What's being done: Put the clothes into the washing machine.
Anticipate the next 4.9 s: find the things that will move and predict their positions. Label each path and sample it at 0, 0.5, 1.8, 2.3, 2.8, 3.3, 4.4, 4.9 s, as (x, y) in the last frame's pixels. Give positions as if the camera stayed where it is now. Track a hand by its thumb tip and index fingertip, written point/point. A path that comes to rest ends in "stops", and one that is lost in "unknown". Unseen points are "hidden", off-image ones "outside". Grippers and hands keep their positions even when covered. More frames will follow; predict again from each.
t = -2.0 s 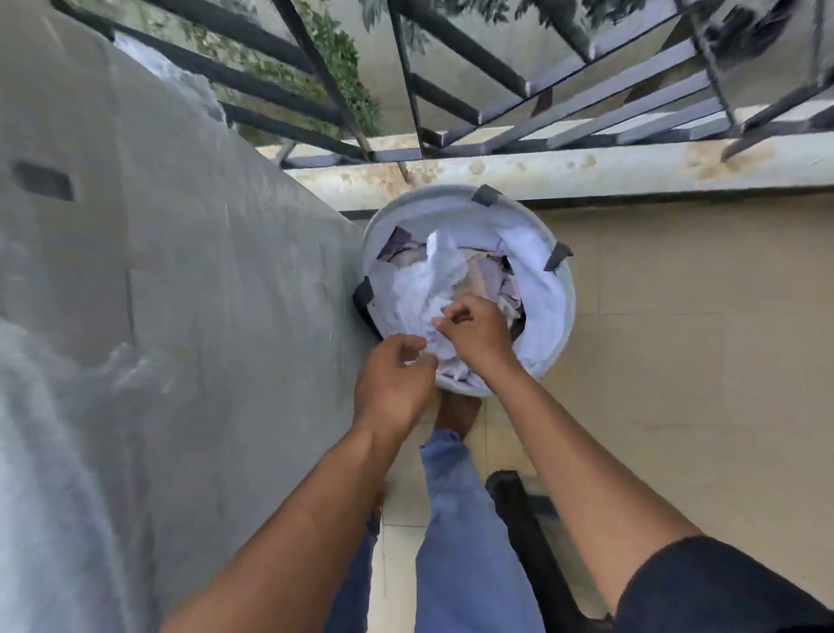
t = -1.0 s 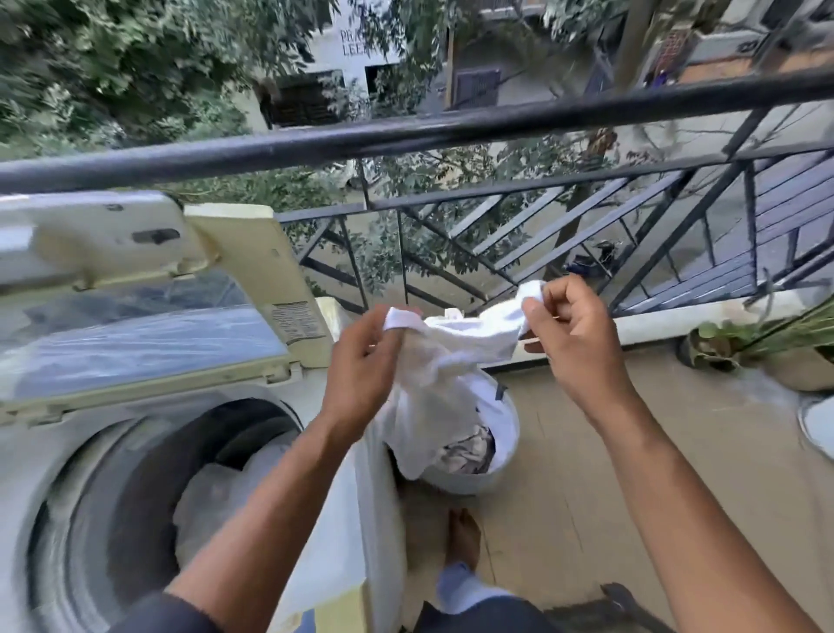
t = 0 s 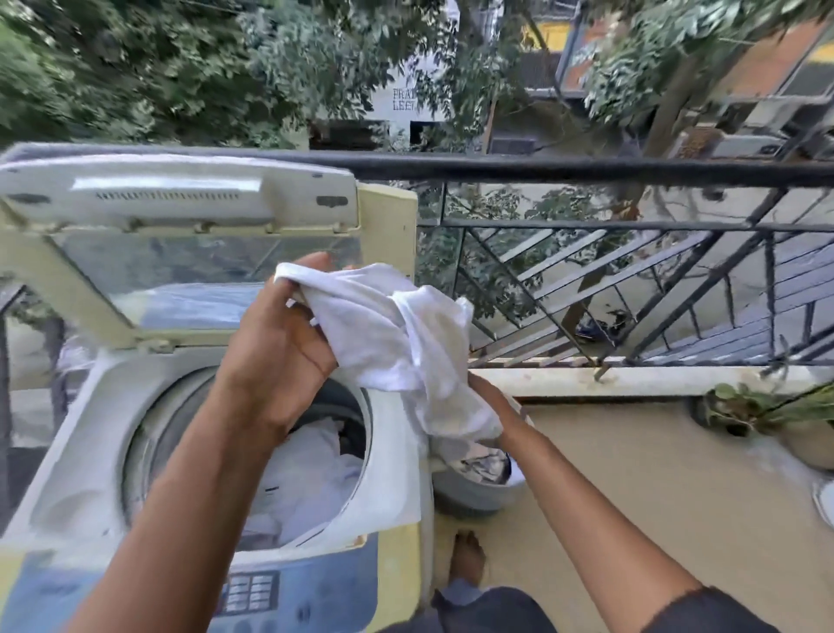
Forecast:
white garment: (404, 346) (384, 351) (274, 512) (308, 481) stops
purple, beige and orange patterned sheet: (482, 465) (482, 465) (482, 465) (482, 465) (482, 465) (458, 438) (484, 408) (524, 411)
left hand: (305, 267)/(329, 262) (227, 372)/(224, 320) (216, 500)/(242, 493) (308, 419)/(323, 413) (485, 399)/(494, 398) (480, 428)/(471, 424) (486, 401)/(500, 389) (532, 372)/(521, 371)
right hand: (447, 395)/(447, 385) (394, 278)/(390, 293) (325, 487)/(317, 490) (383, 411)/(376, 406) (523, 411)/(516, 404) (487, 436)/(486, 429) (501, 404)/(492, 395) (550, 339)/(543, 334)

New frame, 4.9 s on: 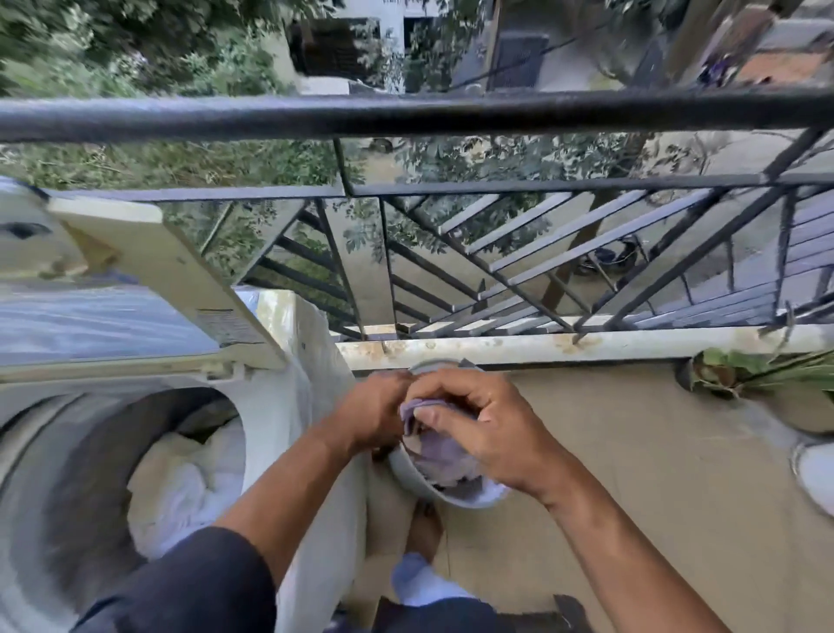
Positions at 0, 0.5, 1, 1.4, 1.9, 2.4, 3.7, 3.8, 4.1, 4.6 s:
purple, beige and orange patterned sheet: (437, 444) (391, 448) (311, 563) (288, 555) (301, 463) (349, 484) (332, 511) (331, 512) (256, 552) (319, 448)
left hand: (428, 417)/(426, 404) (320, 328)/(324, 347) (274, 429)/(254, 420) (287, 426)/(297, 430) (210, 348)/(241, 288) (363, 406)/(358, 350) (379, 423)/(375, 390) (356, 396)/(352, 413) (267, 465)/(250, 465) (278, 352)/(271, 349)
right hand: (420, 408)/(407, 405) (488, 409)/(469, 402) (441, 457)/(442, 526) (368, 410)/(369, 415) (398, 423)/(393, 432) (359, 343)/(347, 332) (348, 335)/(369, 357) (339, 363)/(345, 357) (410, 431)/(405, 361) (459, 376)/(475, 402)

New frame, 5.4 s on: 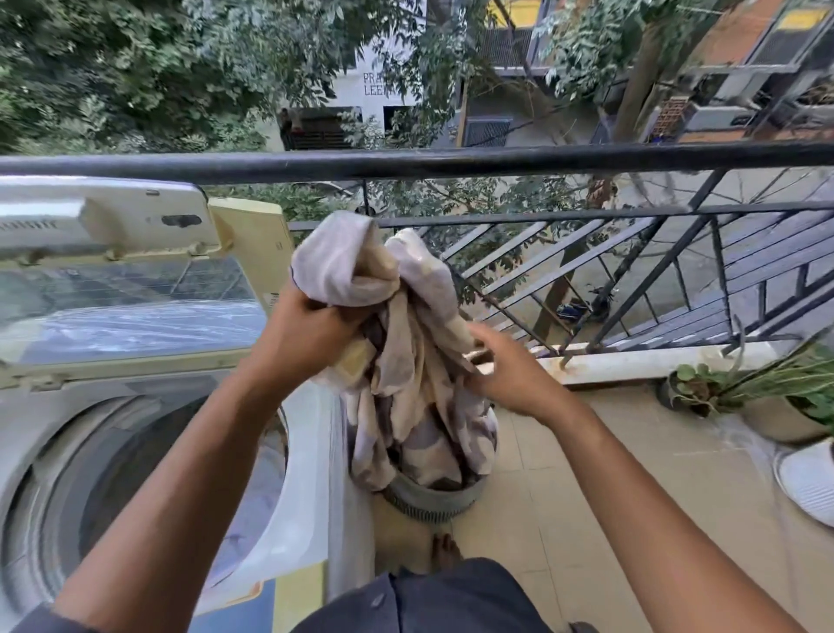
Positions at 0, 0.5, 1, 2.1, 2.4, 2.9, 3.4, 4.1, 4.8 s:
purple, beige and orange patterned sheet: (404, 359) (388, 354) (420, 368) (424, 374) (417, 379) (387, 346) (425, 351) (396, 343) (422, 353)
left hand: (392, 289)/(378, 281) (366, 272)/(357, 267) (414, 322)/(402, 307) (436, 347)/(408, 312) (412, 326)/(398, 312) (347, 291)/(331, 286) (400, 311)/(374, 309) (384, 266)/(374, 261) (423, 288)/(395, 294)
right hand: (461, 380)/(443, 338) (501, 391)/(495, 397) (424, 262)/(425, 286) (451, 308)/(463, 324) (418, 320)/(408, 298) (482, 393)/(468, 384) (496, 260)/(498, 283) (421, 396)/(441, 342) (485, 281)/(478, 299)

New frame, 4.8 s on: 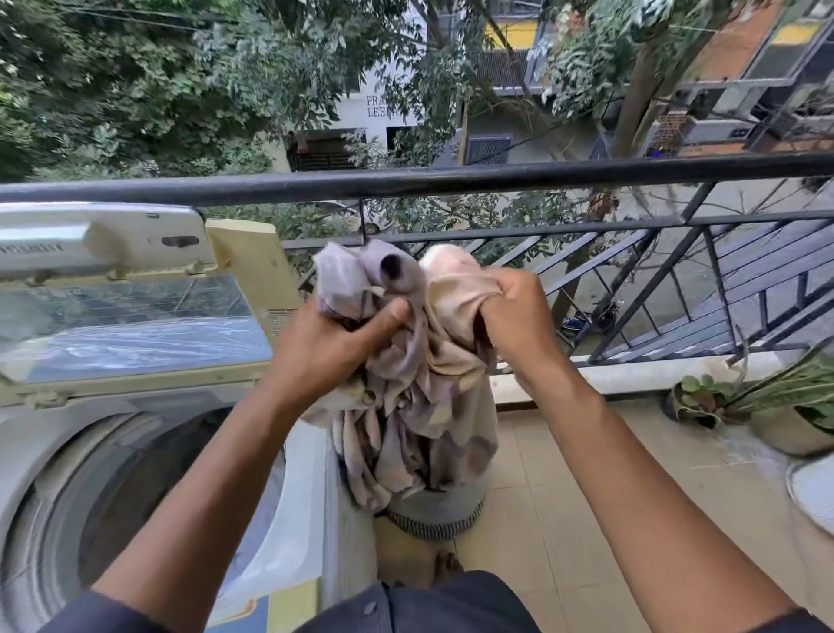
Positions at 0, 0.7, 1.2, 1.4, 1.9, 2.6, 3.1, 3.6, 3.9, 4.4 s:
purple, beige and orange patterned sheet: (410, 365) (381, 332) (403, 371) (421, 362) (406, 362) (404, 349) (416, 367) (407, 356) (394, 316) (412, 352)
left hand: (407, 301)/(384, 308) (371, 266)/(333, 228) (384, 295)/(347, 283) (407, 305)/(386, 301) (394, 300)/(366, 295) (376, 273)/(346, 273) (451, 350)/(426, 299) (393, 291)/(367, 282) (378, 244)/(356, 217) (387, 290)/(353, 288)
right hand: (471, 294)/(466, 311) (425, 427)/(446, 359) (488, 314)/(495, 342) (478, 283)/(462, 289) (444, 340)/(433, 283) (512, 363)/(510, 373) (458, 300)/(444, 308) (480, 337)/(470, 307) (435, 442)/(448, 405) (513, 369)/(500, 373)

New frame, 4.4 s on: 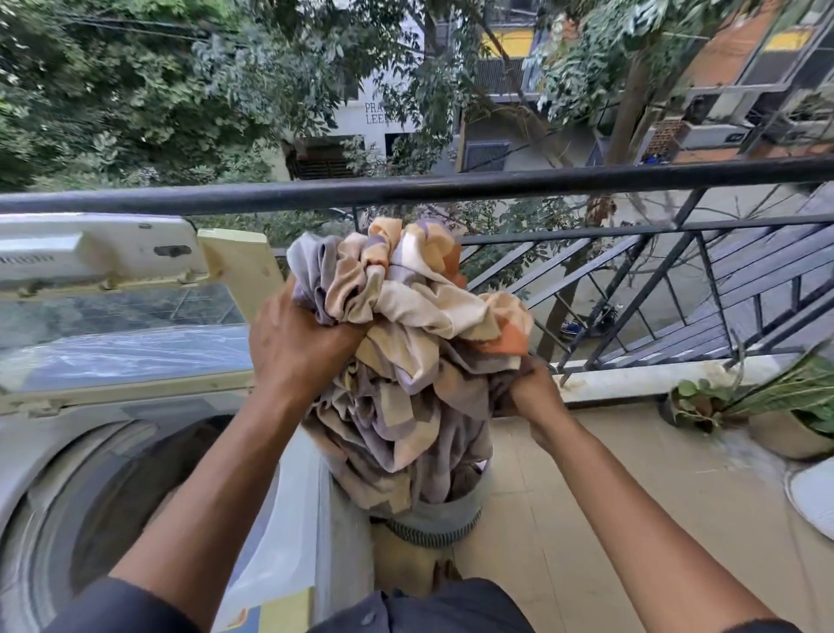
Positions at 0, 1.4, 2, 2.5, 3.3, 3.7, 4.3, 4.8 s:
purple, beige and orange patterned sheet: (404, 359) (405, 321) (416, 328) (413, 339) (409, 319) (395, 285) (449, 335) (444, 343)
left hand: (377, 298)/(344, 296) (359, 292)/(338, 281) (374, 279)/(332, 254) (400, 328)/(378, 273) (381, 274)/(343, 245) (348, 238)/(308, 217) (380, 326)/(359, 291) (365, 320)/(385, 317)
right hand: (506, 375)/(493, 379) (433, 438)/(460, 389) (514, 362)/(504, 365) (457, 297)/(432, 266) (499, 297)/(480, 282) (477, 390)/(441, 426) (527, 301)/(518, 299) (465, 326)/(493, 284)

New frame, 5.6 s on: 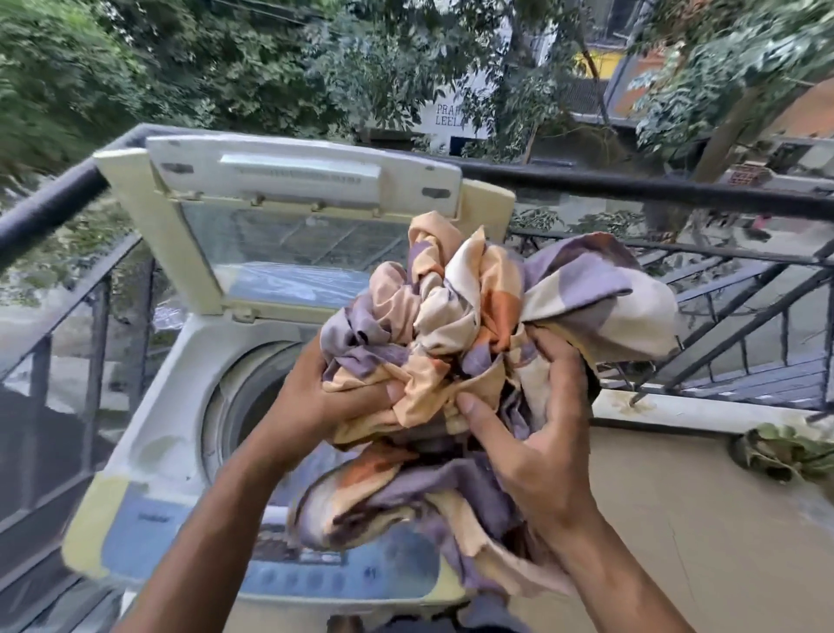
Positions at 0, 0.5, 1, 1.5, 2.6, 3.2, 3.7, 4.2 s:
purple, beige and orange patterned sheet: (463, 385) (338, 351) (330, 374) (339, 428) (338, 431) (343, 423) stops
light brown cloth: (517, 454) (517, 454) (517, 454) (517, 454) (517, 454) (517, 454) (517, 454) (528, 426)
left hand: (405, 396)/(404, 351) (216, 352)/(212, 268) (227, 392)/(239, 349) (280, 417)/(283, 390) (303, 424)/(322, 406) (343, 428)/(361, 415) (516, 381)/(531, 375) (543, 428)/(532, 432)
right hand: (472, 394)/(521, 337) (307, 361)/(373, 304) (301, 429)/(343, 376) (395, 392)/(404, 365) (376, 465)/(366, 444) (380, 440)/(372, 437) (547, 399)/(535, 397) (549, 430)/(548, 439)

